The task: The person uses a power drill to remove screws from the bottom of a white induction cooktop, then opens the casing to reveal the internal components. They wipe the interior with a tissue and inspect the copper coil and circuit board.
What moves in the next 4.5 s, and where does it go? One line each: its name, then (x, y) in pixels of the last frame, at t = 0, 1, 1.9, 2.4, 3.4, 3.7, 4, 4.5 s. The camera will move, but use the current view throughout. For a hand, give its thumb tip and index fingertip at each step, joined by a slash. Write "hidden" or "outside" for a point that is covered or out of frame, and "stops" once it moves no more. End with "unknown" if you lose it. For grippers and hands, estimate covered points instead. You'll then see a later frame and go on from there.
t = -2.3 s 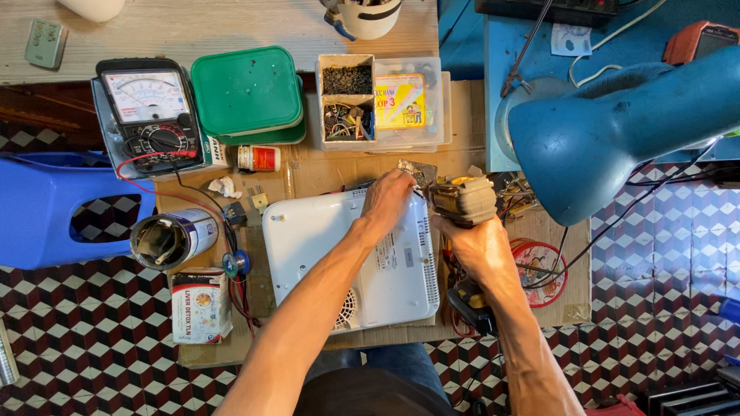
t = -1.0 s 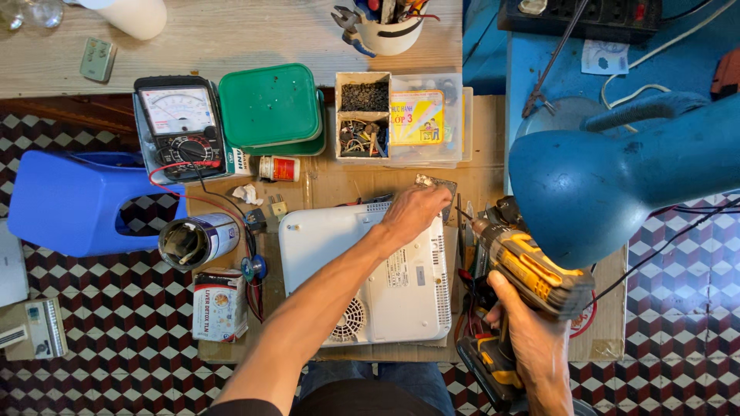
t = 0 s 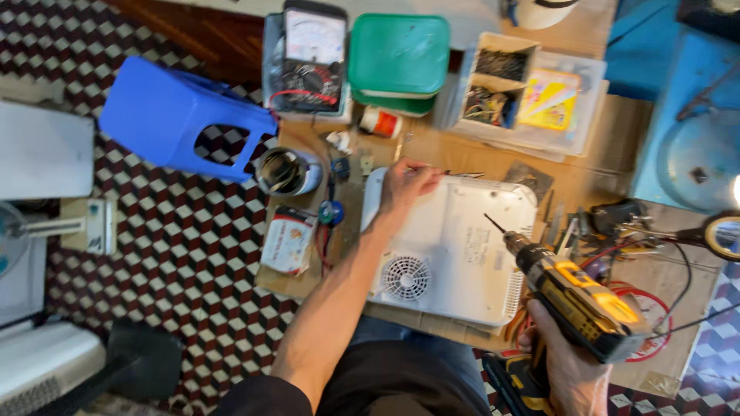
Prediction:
yellow and black cordless drill: (564, 310) outside outside outside outside outside (454, 320) (386, 213)
left hand: (429, 168)/(427, 166) (446, 282)/(441, 286) (696, 347)/(689, 342) (707, 325)/(700, 318) (478, 346)/(474, 348) (374, 293)/(372, 281) (360, 224)/(351, 203) (388, 208)/(366, 164)
right hand: (534, 306)/(544, 293) outside/(532, 415) outside outside outside outside (415, 322)/(430, 312) (353, 216)/(375, 214)

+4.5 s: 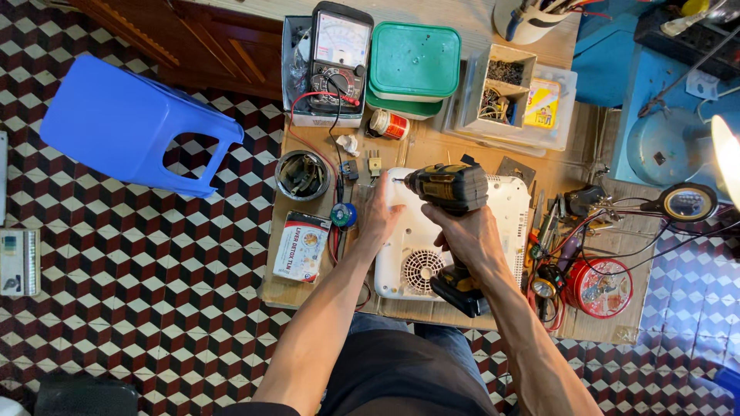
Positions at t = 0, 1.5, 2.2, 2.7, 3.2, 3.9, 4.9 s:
yellow and black cordless drill: (451, 206) (437, 194) (469, 254) (465, 280) (473, 279) (458, 272) (461, 272)
left hand: (403, 209)/(382, 171) (397, 186)/(394, 180) (397, 186)/(391, 184) (397, 186)/(394, 184) (401, 180)/(392, 178) (395, 236)/(397, 232) (411, 237)/(412, 236)
right hand: (426, 210)/(433, 208) (411, 200)/(418, 192) (442, 259)/(453, 249) (440, 283)/(448, 281) (448, 280)/(452, 280) (438, 281)/(447, 267) (436, 276)/(443, 268)

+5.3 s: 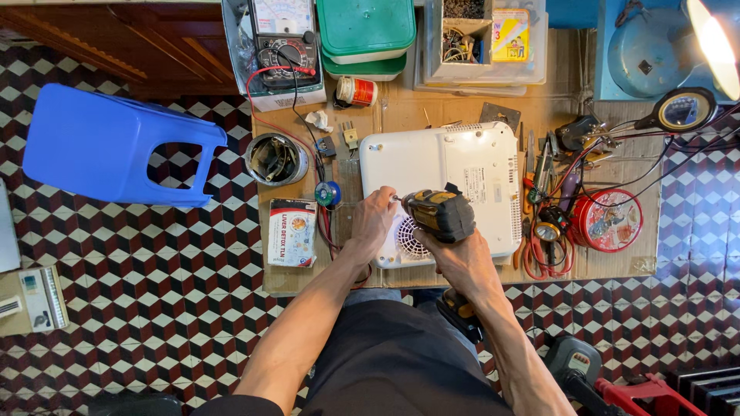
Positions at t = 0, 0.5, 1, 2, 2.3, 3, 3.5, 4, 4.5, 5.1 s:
yellow and black cordless drill: (443, 226) (458, 242) (418, 240) (390, 232) (393, 234) (360, 244) (457, 278) (447, 309) (417, 312) (415, 309)
left hand: (396, 202)/(392, 194) (386, 200)/(385, 197) (351, 220)/(355, 213) (372, 216)/(365, 203) (371, 215)/(365, 205) (371, 217)/(376, 211) (368, 206)/(362, 204) (358, 251)/(364, 245) (381, 266)/(378, 257) (382, 265)/(376, 258)
right hand: (415, 233)/(426, 233) (427, 251)/(436, 242) (393, 252)/(405, 247) (383, 251)/(402, 214) (384, 250)/(402, 215) (372, 264)/(388, 226) (431, 293)/(443, 266) (422, 323)/(429, 315) (403, 330)/(416, 295) (394, 325)/(403, 307)

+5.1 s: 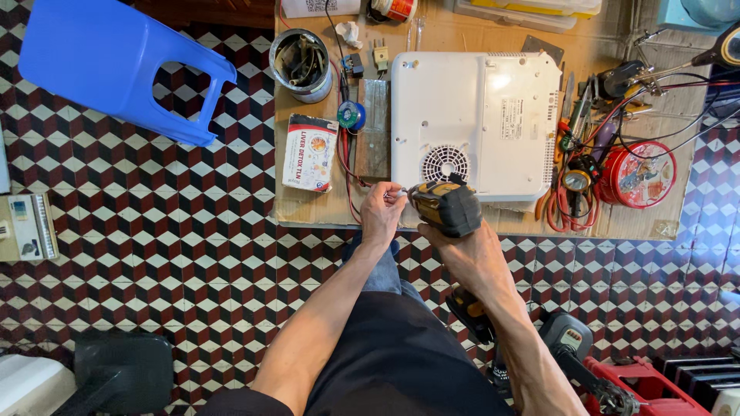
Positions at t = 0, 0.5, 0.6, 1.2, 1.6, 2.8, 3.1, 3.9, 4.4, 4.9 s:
yellow and black cordless drill: (446, 216) (444, 220) (446, 220) (529, 305) (578, 296) (598, 197) (606, 196) (707, 214) outside outside
left hand: (403, 196)/(397, 189) (403, 194)/(401, 186) (404, 192)/(401, 187) (409, 191)/(405, 187) (407, 187)/(399, 187) (405, 181)/(399, 190) (413, 184)/(405, 186) (535, 144)/(534, 142) (655, 160)/(654, 157) (669, 149)/(671, 140)
right hand: (423, 229)/(432, 217) (420, 231)/(431, 231) (420, 233)/(432, 234) (492, 301)/(499, 293) (538, 284)/(532, 284) (567, 214)/(565, 210) (573, 215)/(571, 209) (667, 227)/(658, 218) outside outside

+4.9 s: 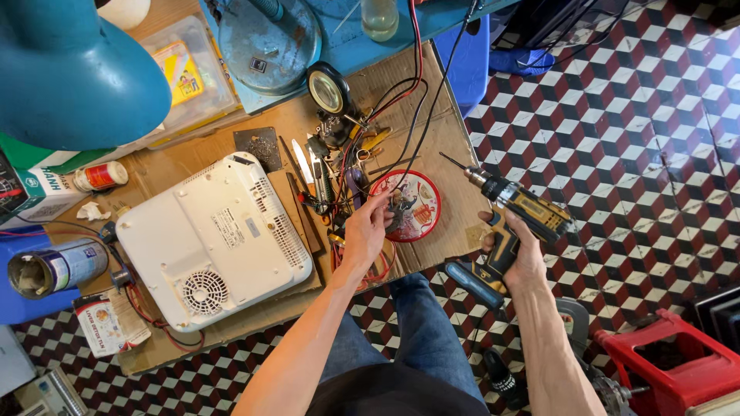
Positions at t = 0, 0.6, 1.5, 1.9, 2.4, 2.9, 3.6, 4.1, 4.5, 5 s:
yellow and black cordless drill: (515, 220) (482, 182) (470, 211) stops
white induction cooktop: (214, 240) (214, 240) (214, 240) (214, 240) (214, 254) (193, 249) (172, 244) (194, 250) (209, 245) (209, 242)
left hand: (382, 207)/(389, 192) (350, 274)/(351, 263) (175, 340)/(188, 329) (139, 301)/(127, 298) (153, 287)/(141, 281) (117, 276)/(121, 269) (70, 234)/(78, 233) (111, 258)/(102, 247) (145, 328)/(147, 308) (143, 329)/(151, 310)
right hand: (510, 214)/(501, 208) (463, 187)/(464, 189) (357, 258)/(372, 235) (239, 273)/(271, 246) (224, 262)/(261, 245) (204, 235)/(241, 221) (177, 186)/(201, 167) (231, 207)/(250, 186) (285, 293)/(290, 281) (291, 283)/(290, 283)

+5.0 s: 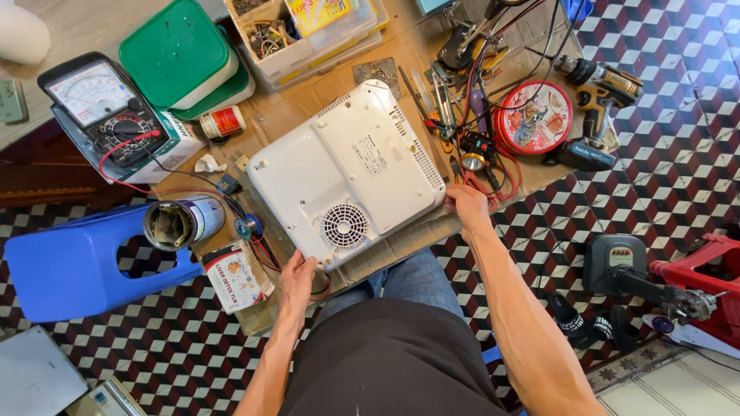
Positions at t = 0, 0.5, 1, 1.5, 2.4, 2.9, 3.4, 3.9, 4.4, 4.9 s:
yellow and black cordless drill: (600, 98) (600, 98) (600, 98) (600, 98) (600, 98) (600, 98) (600, 98) (600, 98) (674, 192) (450, 119)
white induction cooktop: (346, 176) (350, 184) (354, 187) (350, 186) (340, 161) (349, 152) (348, 152) (345, 156) (348, 170) (352, 177)
left hand: (312, 261)/(303, 248) (325, 271)/(318, 260) (326, 274)/(321, 263) (331, 247)/(306, 220) (319, 227)/(308, 209) (317, 157)/(309, 163) (371, 118)/(339, 81) (364, 130)/(338, 87) (376, 146)/(359, 100) (382, 152)/(350, 109)
right hand: (449, 191)/(445, 193) (436, 188)/(434, 205) (441, 191)/(435, 207) (441, 193)/(446, 198) (416, 139)/(409, 128) (412, 119)/(412, 111) (599, 110)/(622, 112) (590, 117)/(600, 117) (635, 164)/(632, 170) (417, 127)/(427, 122)

